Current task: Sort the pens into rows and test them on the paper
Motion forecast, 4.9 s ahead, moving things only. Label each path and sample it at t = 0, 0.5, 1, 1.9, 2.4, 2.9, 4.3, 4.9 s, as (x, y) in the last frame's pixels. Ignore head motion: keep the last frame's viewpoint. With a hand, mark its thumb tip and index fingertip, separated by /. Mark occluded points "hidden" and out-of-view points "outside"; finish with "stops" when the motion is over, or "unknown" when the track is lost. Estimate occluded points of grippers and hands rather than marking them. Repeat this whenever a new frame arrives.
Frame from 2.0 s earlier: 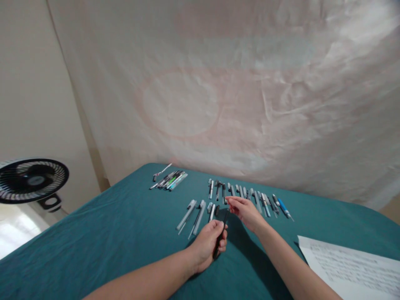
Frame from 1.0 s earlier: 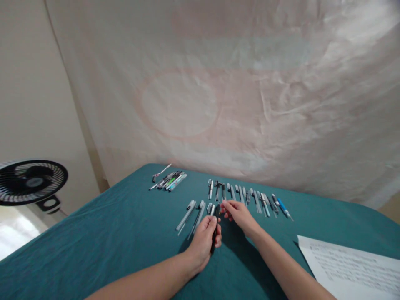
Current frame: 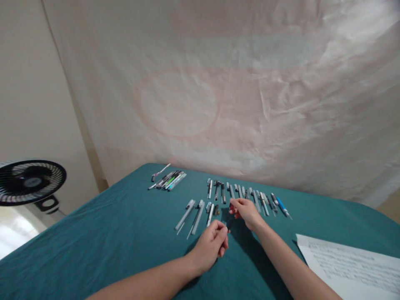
black pen barrel: (223, 239) (222, 237) (218, 234) (219, 225) stops
translucent grey pen: hidden hidden hidden hidden hidden (198, 185) (219, 239) (225, 247)
translucent pen cap: hidden hidden hidden hidden hidden (205, 175) (223, 209) (229, 202)
left hand: (226, 227)/(227, 234) (224, 224)/(225, 232) (219, 219)/(222, 226) (181, 184)/(183, 182) (180, 182)/(179, 182) (197, 187)/(198, 188) (226, 209)/(226, 220) (227, 212)/(232, 221)
right hand: (231, 199)/(233, 206) (224, 207)/(223, 211) (222, 209)/(222, 213) (226, 209)/(226, 209) (227, 211)/(226, 212) (227, 204)/(226, 209) (223, 204)/(226, 215) (231, 198)/(229, 206)

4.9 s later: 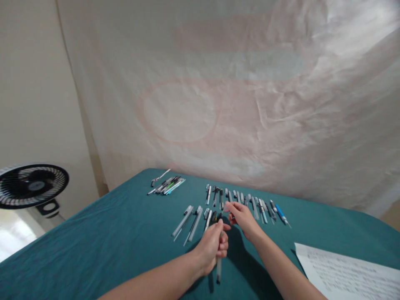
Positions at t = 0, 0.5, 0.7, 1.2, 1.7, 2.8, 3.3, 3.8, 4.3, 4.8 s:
translucent grey pen: (220, 254) (225, 250) (225, 251) (224, 251) (224, 251) (206, 202) (202, 200) stops
translucent pen cap: (226, 208) (226, 214) (225, 215) (225, 215) (224, 217) hidden hidden hidden hidden hidden
left hand: (223, 219)/(228, 228) (229, 231)/(232, 230) (229, 232)/(232, 231) (229, 231)/(231, 231) (227, 231)/(230, 231) (211, 202)/(211, 202) (207, 200)/(206, 202) (207, 200)/(205, 203) (207, 199)/(203, 204) (205, 199)/(202, 204)
right hand: (227, 204)/(226, 212) (226, 212)/(228, 215) (227, 213)/(227, 214) (229, 220)/(224, 212) (228, 218)/(224, 213) (224, 203)/(220, 215) (221, 206)/(219, 217) (219, 207)/(220, 219) (217, 212)/(221, 219) (218, 210)/(217, 220)

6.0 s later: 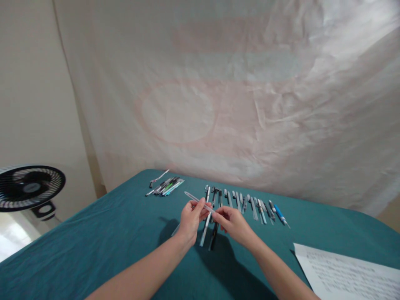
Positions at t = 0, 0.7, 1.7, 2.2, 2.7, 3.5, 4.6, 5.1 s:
translucent grey pen: (199, 202) (197, 204) (199, 205) (200, 205) (192, 200) (197, 201) (218, 220) (233, 226)
thin ink refill: hidden hidden hidden hidden (236, 214) (227, 233) stops
left hand: (203, 200)/(200, 206) (200, 200)/(198, 204) (201, 201)/(200, 206) (203, 202)/(201, 207) (195, 197)/(194, 200) (200, 199)/(198, 204) (222, 218)/(219, 219) (213, 203)/(212, 203)
right hand: (214, 215)/(216, 221) (220, 214)/(223, 217) (227, 220)/(224, 222) (215, 216)/(215, 217) (253, 235)/(249, 237) (234, 249)/(226, 237) (222, 210)/(222, 217) (232, 213)/(234, 214)

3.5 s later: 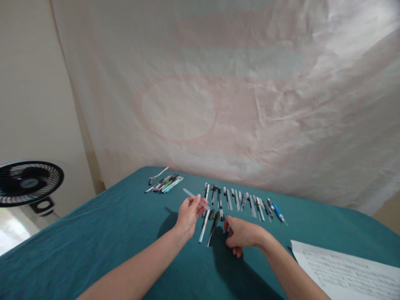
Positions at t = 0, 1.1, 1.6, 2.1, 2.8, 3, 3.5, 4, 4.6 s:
translucent grey pen: (196, 198) (217, 216) (232, 222) (230, 228) (231, 220) stops
teal pen grip section: hidden hidden hidden hidden hidden (231, 228) (246, 239) (245, 237) (245, 241)
pale blue pen barrel: hidden hidden hidden hidden (202, 175) (238, 204) (250, 217) stops
left hand: (199, 196)/(198, 200) (222, 215)/(219, 216) (212, 200)/(212, 200) (183, 185)/(179, 184) (201, 186)/(200, 186) (237, 212)/(236, 215) (253, 223)/(251, 229) (249, 226)/(249, 232) (250, 226)/(252, 233)
right hand: (233, 245)/(225, 233) (221, 207)/(222, 214) (231, 210)/(233, 211) (229, 217)/(230, 211) (237, 204)/(239, 207) (247, 200)/(241, 205) (254, 206)/(248, 210) stops

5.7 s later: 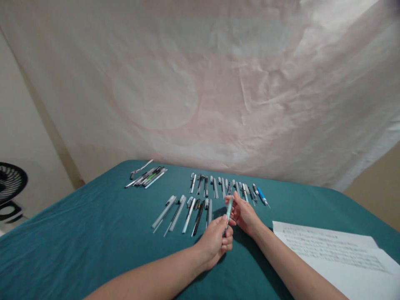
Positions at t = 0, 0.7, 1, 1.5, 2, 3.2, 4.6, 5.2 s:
teal pen grip section: (225, 230) (225, 237) (224, 237) (225, 237) (225, 237) (227, 239) (223, 244) (222, 248)
pale blue pen barrel: (229, 208) (229, 210) (228, 210) (230, 209) (229, 209) (237, 200) (214, 207) (213, 209)
white ink refill: hidden hidden hidden hidden hidden (233, 213) (222, 211) (223, 213)
left hand: (228, 216)/(232, 225) (227, 216)/(233, 225) (227, 215)/(233, 223) (228, 216)/(234, 223) (228, 216)/(234, 223) (232, 221)/(238, 223) (225, 219)/(228, 217) (227, 222)/(230, 222)
right hand: (234, 195)/(228, 200) (232, 198)/(230, 201) (231, 197)/(230, 204) (232, 197)/(231, 202) (231, 197)/(230, 202) (239, 191)/(235, 189) (213, 200)/(218, 202) (230, 196)/(228, 200)

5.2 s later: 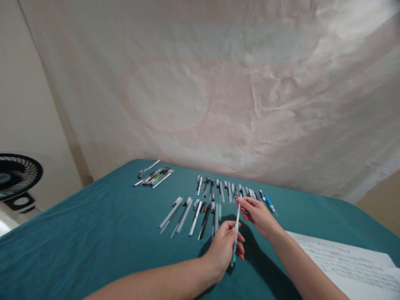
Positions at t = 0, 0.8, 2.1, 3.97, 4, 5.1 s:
teal pen grip section: (234, 253) (234, 235) (227, 220) (233, 219) stops
white ink refill: (238, 217) (228, 220) stops
white pen: hidden hidden (169, 175) (172, 172) (174, 173) (242, 223)
left hand: (238, 226)/(240, 227) (237, 218)/(239, 217) (169, 179)/(169, 175) (169, 178)/(169, 179) (171, 178)/(171, 179) (244, 229)/(242, 235)
right hand: (241, 200)/(238, 204) (229, 209)/(229, 213) (227, 214)/(227, 210) (224, 264)/(204, 255) (224, 258)/(206, 251) (248, 205)/(242, 209)

